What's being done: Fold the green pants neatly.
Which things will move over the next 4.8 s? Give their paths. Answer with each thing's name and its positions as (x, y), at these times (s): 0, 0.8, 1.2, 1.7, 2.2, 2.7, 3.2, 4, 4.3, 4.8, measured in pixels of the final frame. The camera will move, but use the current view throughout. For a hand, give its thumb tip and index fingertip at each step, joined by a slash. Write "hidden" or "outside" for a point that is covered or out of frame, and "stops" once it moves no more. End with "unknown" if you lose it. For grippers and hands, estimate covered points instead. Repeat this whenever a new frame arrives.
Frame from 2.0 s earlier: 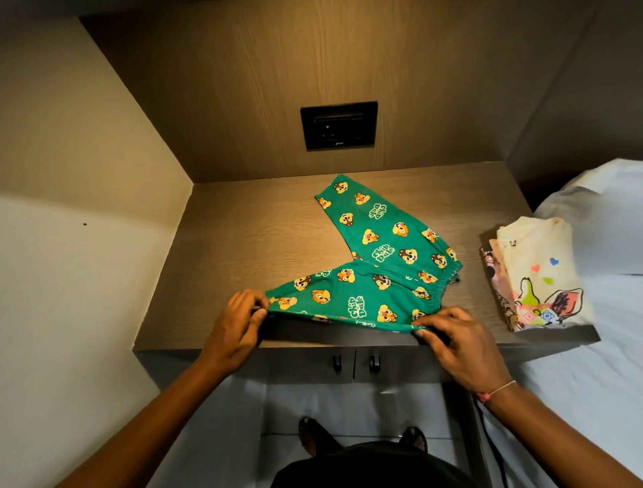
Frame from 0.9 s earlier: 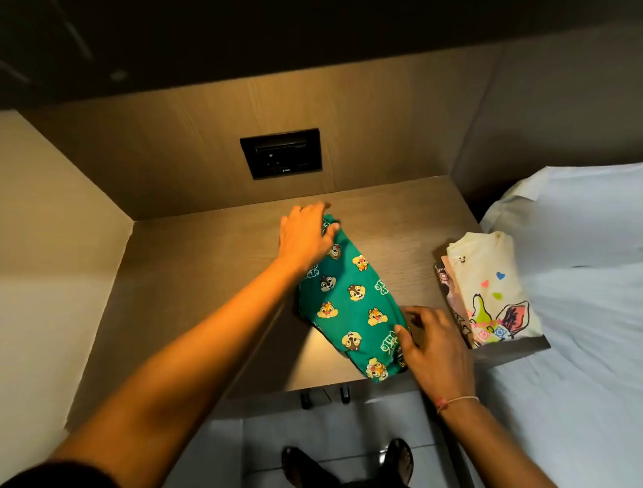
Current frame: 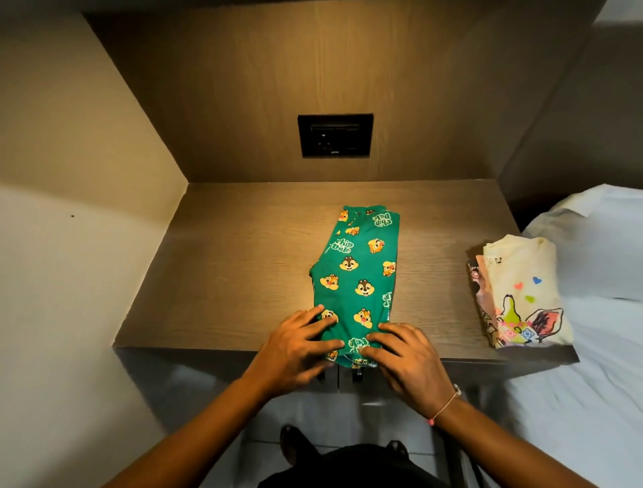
green cartoon-print pants: (357, 282) (353, 313) (349, 311) (348, 310) (346, 307) (346, 303) (346, 297) (342, 283) (366, 275) (534, 282)
left hand: (334, 365)/(342, 342) (331, 328)/(338, 316) (338, 269)/(345, 273) (342, 264)/(341, 261) (333, 258)/(327, 257) (341, 266)/(339, 264) (337, 293)/(334, 262) (332, 269)/(326, 271) (351, 269)/(341, 239) (520, 271)/(501, 225)
right hand: (374, 360)/(365, 350) (377, 337)/(375, 319) (384, 288)/(378, 275) (384, 293)/(375, 278) (385, 294)/(375, 281) (365, 265)/(368, 257) (357, 294)/(357, 263) (360, 285)/(367, 271) (390, 288)/(398, 248) (566, 288)/(592, 244)

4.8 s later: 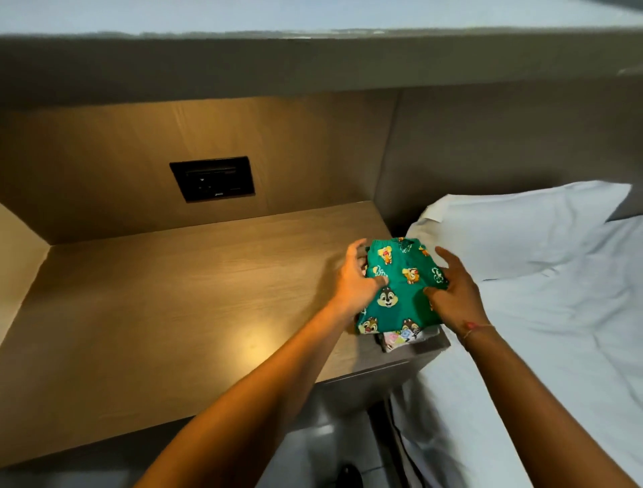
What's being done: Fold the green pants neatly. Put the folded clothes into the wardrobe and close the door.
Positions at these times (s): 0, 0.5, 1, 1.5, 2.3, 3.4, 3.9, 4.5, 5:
green cartoon-print pants: (402, 287) (393, 291) (394, 286) (326, 285) (214, 318) hidden outside outside outside
stack of folded cream and pink clothes: (404, 338) (404, 338) (396, 340) (324, 344) (219, 376) hidden outside outside outside
left hand: (389, 280)/(370, 243) (392, 298)/(386, 260) (386, 286)/(367, 262) (305, 284)/(298, 261) (189, 306)/(181, 284) unknown
right hand: (425, 287)/(435, 248) (410, 285)/(408, 256) (407, 284)/(421, 264) (337, 279)/(351, 256) (220, 309)/(238, 273) unknown

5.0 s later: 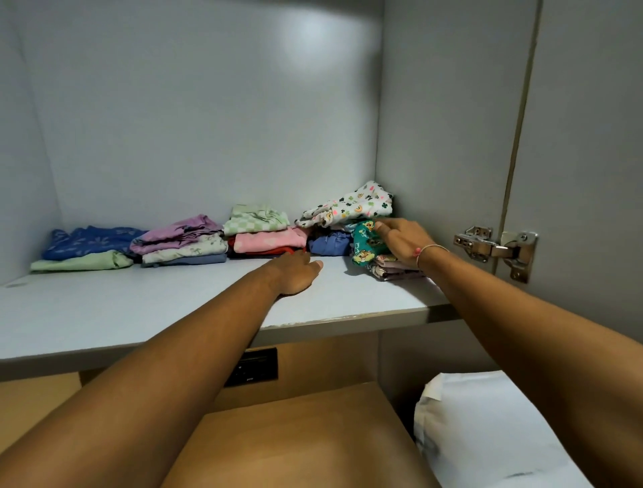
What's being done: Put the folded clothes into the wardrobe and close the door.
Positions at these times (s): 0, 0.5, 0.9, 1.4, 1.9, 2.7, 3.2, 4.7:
green cartoon-print pants: (369, 244) (504, 269) (504, 269) (504, 269) (504, 269) (504, 269) (504, 269) hidden
brown wardrobe door with black handle: (588, 161) (588, 161) (588, 161) (588, 161) (588, 161) (588, 161) (588, 161) outside
left hand: (319, 262)/(307, 258) (9, 236)/outside unknown
right hand: (377, 222)/(374, 219) (265, 174)/(257, 129) unknown

